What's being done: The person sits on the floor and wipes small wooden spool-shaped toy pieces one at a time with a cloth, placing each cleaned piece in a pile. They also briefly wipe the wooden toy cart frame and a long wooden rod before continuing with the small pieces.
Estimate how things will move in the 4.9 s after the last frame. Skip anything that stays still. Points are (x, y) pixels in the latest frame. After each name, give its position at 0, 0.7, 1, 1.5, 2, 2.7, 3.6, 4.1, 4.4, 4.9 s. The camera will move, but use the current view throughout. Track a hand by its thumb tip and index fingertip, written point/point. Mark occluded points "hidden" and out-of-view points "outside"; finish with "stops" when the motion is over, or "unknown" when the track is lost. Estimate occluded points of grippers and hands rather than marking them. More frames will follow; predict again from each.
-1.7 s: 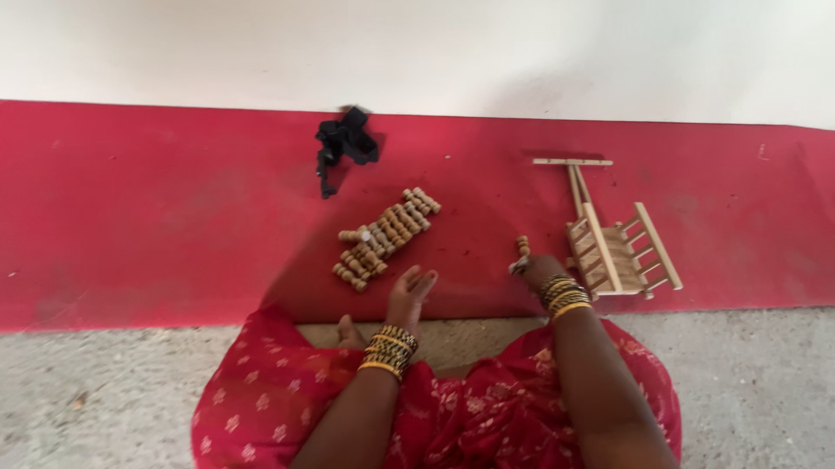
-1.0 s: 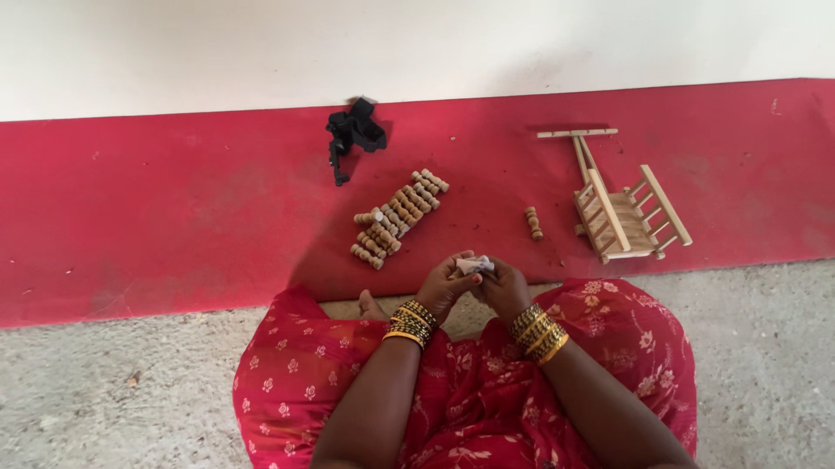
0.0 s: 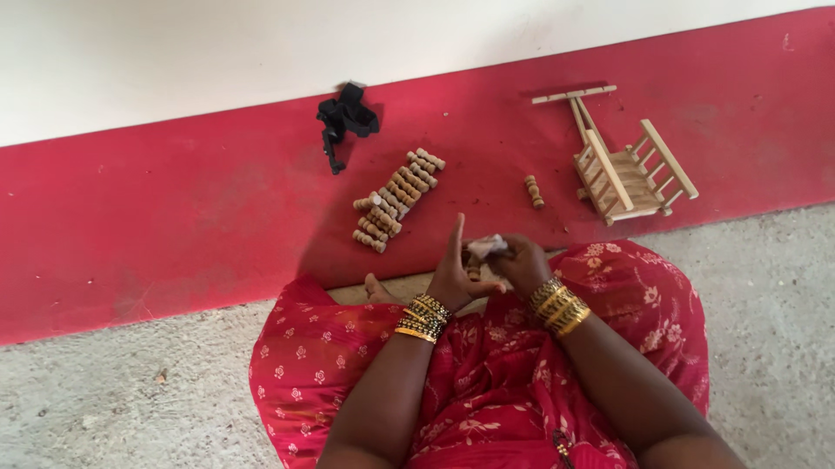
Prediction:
small pale cloth: (487, 246) (496, 231) (499, 231) (498, 238) (492, 235) (473, 254) (520, 211) (519, 210) (470, 238) (486, 245)
wooden spool piece: (472, 268) (479, 264) (499, 259) (472, 250) (466, 250) (444, 248) (516, 198) stops
wooden spool piece: (369, 241) (369, 241) (369, 241) (369, 241) (369, 241) (369, 241) (376, 230) (385, 228) (464, 258) (470, 265)
left hand: (499, 291)/(454, 216) (501, 283)/(468, 221) (468, 245)/(476, 232) (456, 237)/(469, 232) (467, 249)/(469, 238) (452, 239)/(446, 241) (398, 248)/(356, 212) (411, 225)/(368, 206) (460, 245)/(434, 224) (471, 256)/(462, 234)
right hand: (487, 264)/(481, 251) (495, 240)/(495, 234) (494, 239)/(490, 239) (490, 246)/(489, 246) (486, 245)/(482, 234) (470, 264)/(463, 239) (517, 209)/(521, 202) (504, 197)/(510, 191) (468, 235)/(461, 230) (476, 253)/(471, 247)

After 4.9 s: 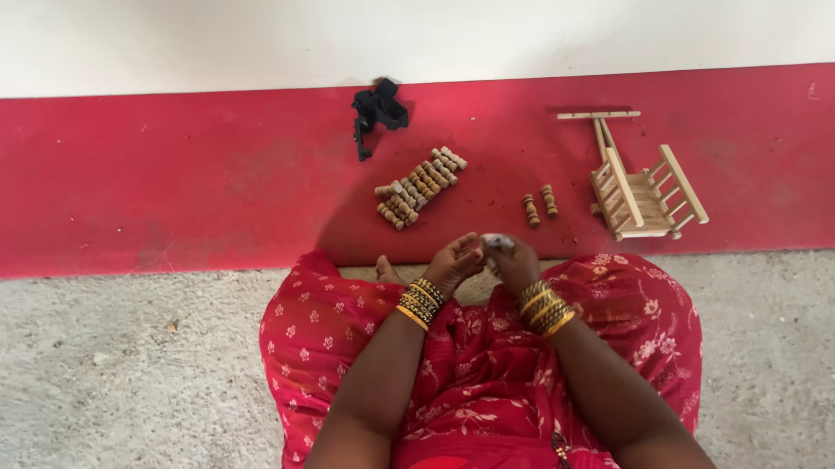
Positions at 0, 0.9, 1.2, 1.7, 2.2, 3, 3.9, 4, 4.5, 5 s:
small pale cloth: (496, 244) (497, 257) (500, 261) (502, 261) (502, 257) (488, 244) (486, 240) (478, 246) (490, 241) (517, 246)
wooden spool piece: (478, 259) (487, 272) (487, 277) (490, 279) (487, 272) (478, 251) (476, 247) (475, 247) (473, 248) (500, 230)
left hand: (481, 250)/(474, 231) (504, 296)/(471, 220) (505, 302)/(480, 225) (508, 297)/(478, 219) (511, 293)/(477, 218) (455, 227)/(486, 237) (461, 232)/(487, 234) (457, 230)/(486, 234) (449, 230)/(479, 232) (450, 225)/(461, 233)
right hand: (485, 249)/(481, 244) (495, 268)/(491, 261) (494, 270)/(490, 265) (497, 267)/(489, 262) (500, 263)/(491, 254) (482, 248)/(485, 242) (483, 240)/(487, 236) (478, 242)/(482, 236) (487, 241)/(492, 239) (506, 233)/(507, 234)

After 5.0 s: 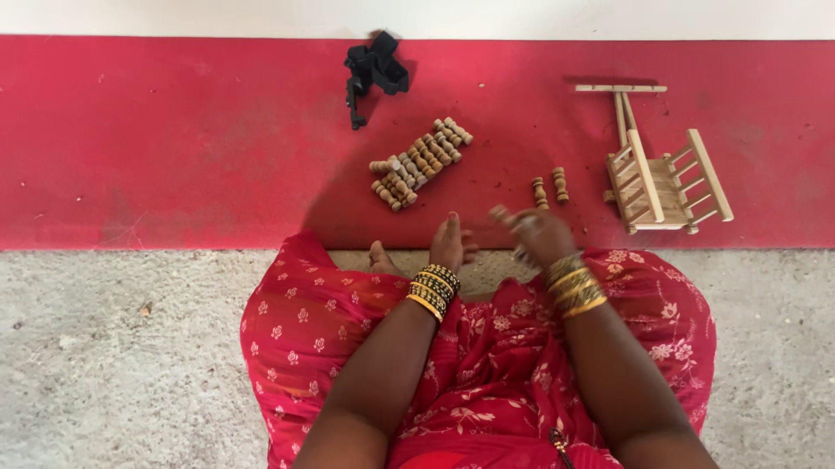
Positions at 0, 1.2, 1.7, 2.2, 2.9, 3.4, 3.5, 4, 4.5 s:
small pale cloth: (524, 237) (521, 218) (518, 221) (503, 225) (493, 236) (497, 249) (506, 246) (510, 251) (496, 243)
wooden spool piece: (506, 218) (574, 199) stops
wooden spool piece: (386, 195) (383, 193) (431, 212) (490, 236) (486, 240) (482, 244) (486, 243) (487, 264) (476, 255)
left hand: (452, 211)/(463, 218) (404, 208)/(366, 173) (407, 206)/(380, 192) (478, 222)/(489, 232) (473, 229)/(485, 237) (475, 233)/(486, 236) (478, 235)/(483, 232) (498, 277)/(491, 246) (472, 239)/(479, 253)
right hand: (514, 223)/(514, 223) (511, 213)/(519, 199) (509, 212)/(521, 198) (497, 219)/(493, 215) (499, 242)/(500, 225) (498, 244)/(497, 236) (503, 239)/(504, 236) (507, 243)/(504, 233) (494, 249)/(495, 237)

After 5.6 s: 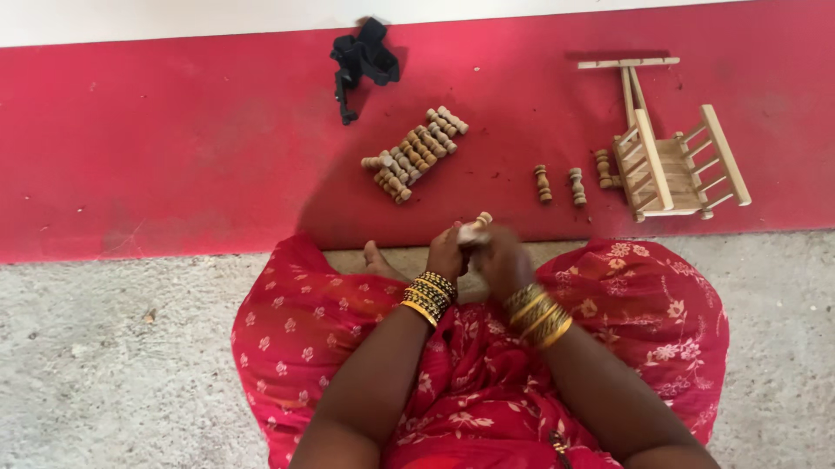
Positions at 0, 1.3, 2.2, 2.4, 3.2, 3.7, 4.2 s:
small pale cloth: (471, 234) (557, 172) (495, 199) (498, 202) (489, 242) (503, 237) (517, 223)
wooden spool piece: (479, 224) hidden (569, 181) stops
wooden spool piece: (373, 162) (375, 160) (466, 184) (478, 208) (475, 233) (488, 258) (504, 261)
left hand: (456, 220)/(474, 228) (405, 160)/(349, 146) (469, 193)/(460, 169) (484, 220)/(475, 191) (497, 262)/(466, 190) (508, 273)/(478, 197) (512, 278)/(480, 198)
right hand: (475, 235)/(472, 231) (560, 159)/(557, 156) (494, 196)/(491, 188) (494, 203)/(491, 192) (490, 247)/(486, 232) (499, 246)/(495, 232) (513, 230)/(507, 217)

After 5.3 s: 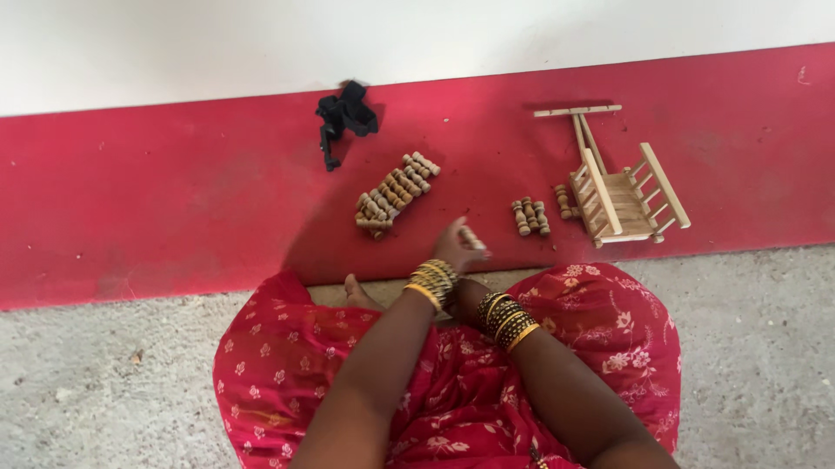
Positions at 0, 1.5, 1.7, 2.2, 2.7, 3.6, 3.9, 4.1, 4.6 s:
small pale cloth: hidden (462, 245) (464, 257) (442, 271) (457, 266) (442, 271) (443, 267) (453, 267) (457, 264)
wooden spool piece: (472, 240) (507, 208) stops
wooden spool piece: (372, 224) (438, 261) (450, 263) (446, 267) (441, 270) stops
left hand: (492, 251)/(462, 212) (425, 242)/(432, 239) (436, 252)/(454, 255) (428, 251)/(451, 249) (431, 257)/(452, 249) (427, 252)/(456, 245) (426, 255)/(456, 249) (425, 250)/(458, 244) (417, 248)/(457, 254)
right hand: (441, 313)/(438, 307) (457, 251)/(455, 245) (454, 260)/(454, 251) (448, 275)/(447, 259) (454, 270)/(454, 261) (456, 270)/(454, 256) (450, 276)/(449, 261) (453, 272)/(452, 257) (455, 269)/(460, 258)

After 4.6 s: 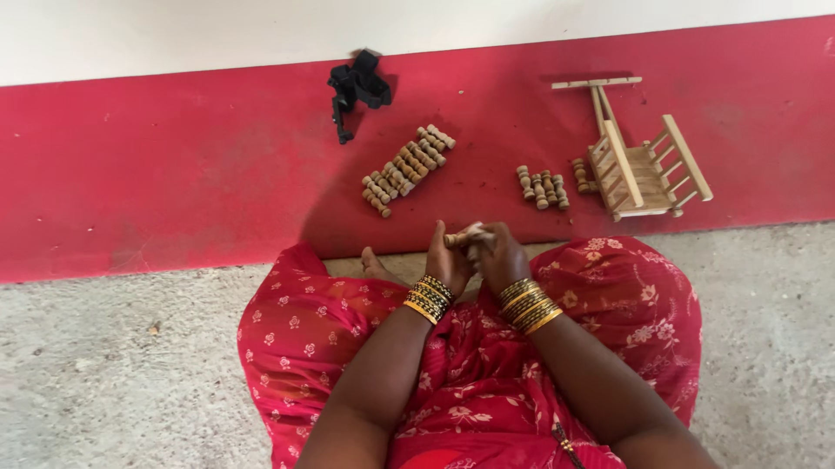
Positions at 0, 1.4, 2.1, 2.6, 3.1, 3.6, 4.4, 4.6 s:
small pale cloth: (479, 236) (600, 181) (581, 178) (526, 201) (499, 229) (502, 236) (516, 225) (491, 250)
wooden spool piece: (458, 240) (506, 201) (526, 200) stops
wooden spool piece: (376, 203) (376, 203) (375, 204) (449, 214) (474, 232) (478, 234) (486, 247) (478, 248)
left hand: (437, 220)/(477, 227) (513, 210)/(482, 183) (402, 213)/(358, 179) (425, 201)/(450, 208) (448, 224)/(467, 223) (464, 234)/(463, 216) (509, 277)/(466, 206) (507, 267)/(469, 209)
right hand: (476, 241)/(481, 230) (602, 168)/(605, 161) (582, 165)/(580, 156) (517, 193)/(514, 194) (497, 221)/(496, 219) (497, 224)/(494, 223) (508, 221)/(505, 217) (491, 242)/(485, 232)

